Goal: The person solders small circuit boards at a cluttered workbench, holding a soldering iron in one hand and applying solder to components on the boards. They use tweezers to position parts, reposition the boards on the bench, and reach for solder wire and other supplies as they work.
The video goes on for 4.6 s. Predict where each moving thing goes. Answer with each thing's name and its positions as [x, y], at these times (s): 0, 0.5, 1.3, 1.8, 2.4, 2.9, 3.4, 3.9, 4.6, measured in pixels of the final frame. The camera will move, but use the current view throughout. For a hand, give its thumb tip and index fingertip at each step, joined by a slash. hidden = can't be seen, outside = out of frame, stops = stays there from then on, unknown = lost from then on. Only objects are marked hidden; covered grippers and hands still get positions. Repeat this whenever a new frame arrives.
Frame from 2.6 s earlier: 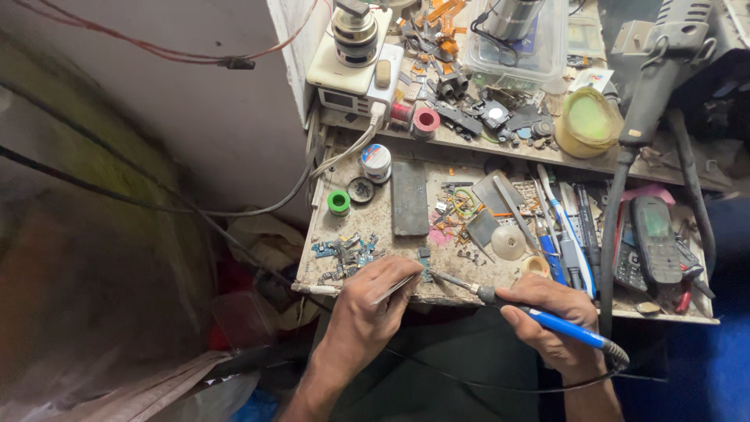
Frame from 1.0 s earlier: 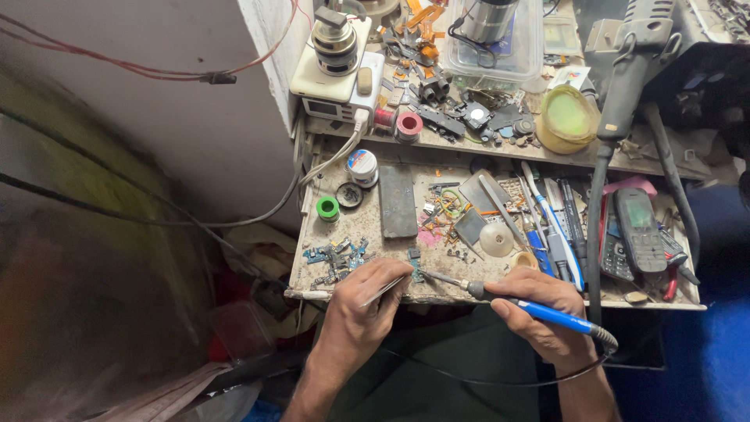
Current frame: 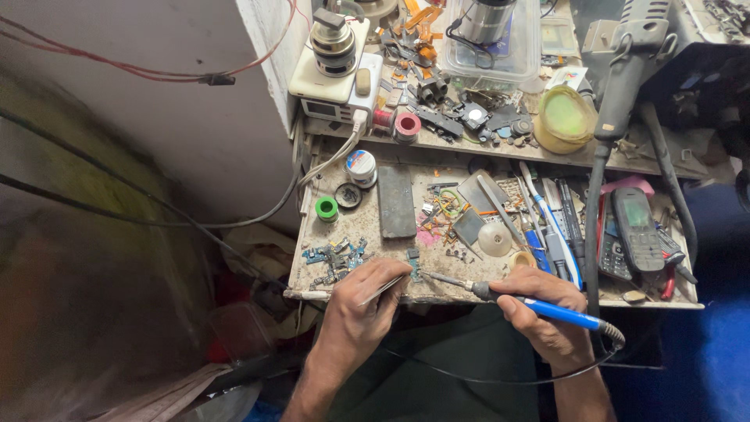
blue-handled soldering iron: [513, 300] [511, 302] [511, 300] [511, 301] [516, 294] [537, 273] [606, 338] [557, 345] [655, 323]
metal tweezers: [384, 288] [385, 288] [384, 288] [384, 287] [384, 286] [362, 287] [506, 316] [497, 346] [584, 273]
left hand: [405, 281]/[405, 268] [406, 281]/[405, 268] [405, 283]/[405, 269] [406, 282]/[405, 268] [405, 281]/[406, 268] [400, 282]/[404, 263] [482, 346]/[486, 322] [472, 363]/[487, 340] [438, 294]/[432, 266]
right hand: [499, 302]/[494, 289] [495, 303]/[491, 289] [494, 303]/[490, 287] [495, 302]/[490, 287] [506, 295]/[498, 279] [529, 284]/[531, 256] [563, 334]/[586, 314] [522, 351]/[530, 332] [606, 306]/[632, 310]

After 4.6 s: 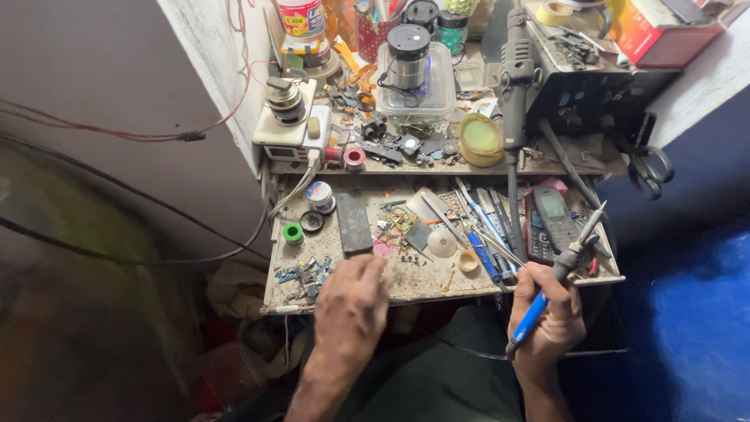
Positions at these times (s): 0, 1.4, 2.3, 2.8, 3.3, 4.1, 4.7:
blue-handled soldering iron: [555, 277] [461, 255] [457, 247] stops
small white jar with blue label: [320, 197] [320, 197] [320, 197] [320, 197] [320, 197] [321, 190] [312, 158]
left hand: [388, 283]/[381, 260] [373, 285]/[363, 283] [315, 347]/[301, 346] unknown
right hand: [521, 272]/[536, 269] [442, 258]/[446, 248] [435, 257]/[439, 242] stops

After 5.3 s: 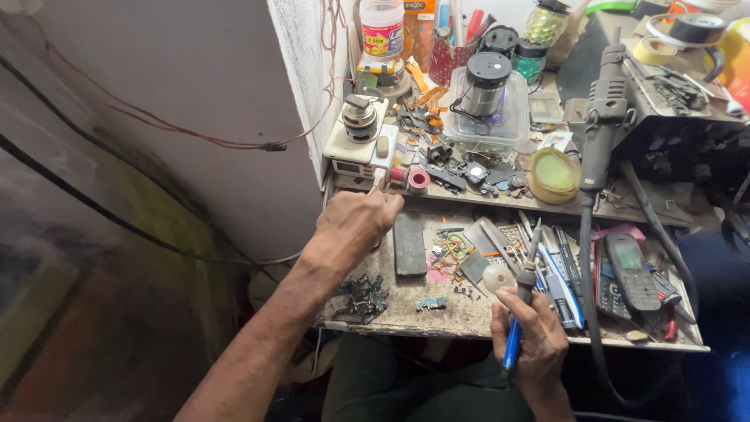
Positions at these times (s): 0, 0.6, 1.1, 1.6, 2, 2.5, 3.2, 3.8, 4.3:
small white jar with blue label: [374, 195] [371, 207] [380, 210] [436, 236] [461, 239] [457, 243] [457, 243] [469, 238] [479, 235]
left hand: [375, 212]/[382, 207] [368, 226]/[359, 198] [368, 223]/[373, 193] [424, 254]/[421, 235] [458, 254]/[442, 236] [422, 220]/[394, 206] [422, 216]/[396, 214] [488, 225]/[474, 218] [477, 243]/[466, 241]

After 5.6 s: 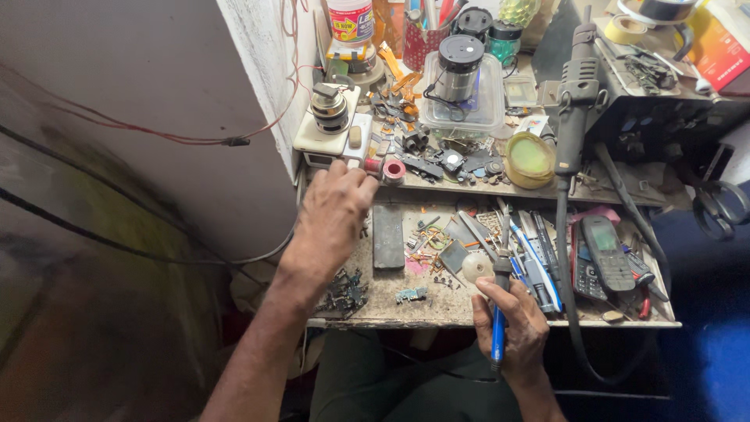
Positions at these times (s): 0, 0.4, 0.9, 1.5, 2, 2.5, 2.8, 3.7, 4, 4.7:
left hand: [360, 198]/[367, 189] [356, 209]/[364, 200] [440, 247]/[444, 234] [443, 224]/[444, 219] [418, 246]/[418, 242] [337, 237]/[334, 224] [362, 236]/[336, 226] [358, 229]/[353, 227] [359, 228]/[357, 224] [362, 218]/[360, 222]

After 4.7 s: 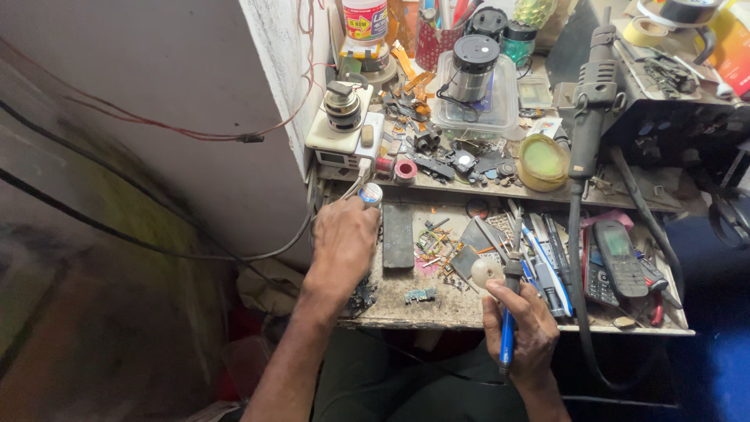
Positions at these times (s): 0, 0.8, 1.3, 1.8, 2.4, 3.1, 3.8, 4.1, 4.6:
left hand: [372, 218]/[370, 222] [384, 221]/[377, 222] [416, 225]/[416, 224] [402, 264]/[382, 255] [375, 257]/[362, 227] [368, 239]/[358, 204] [366, 234]/[370, 228] [377, 235]/[373, 227] [380, 243]/[373, 209]

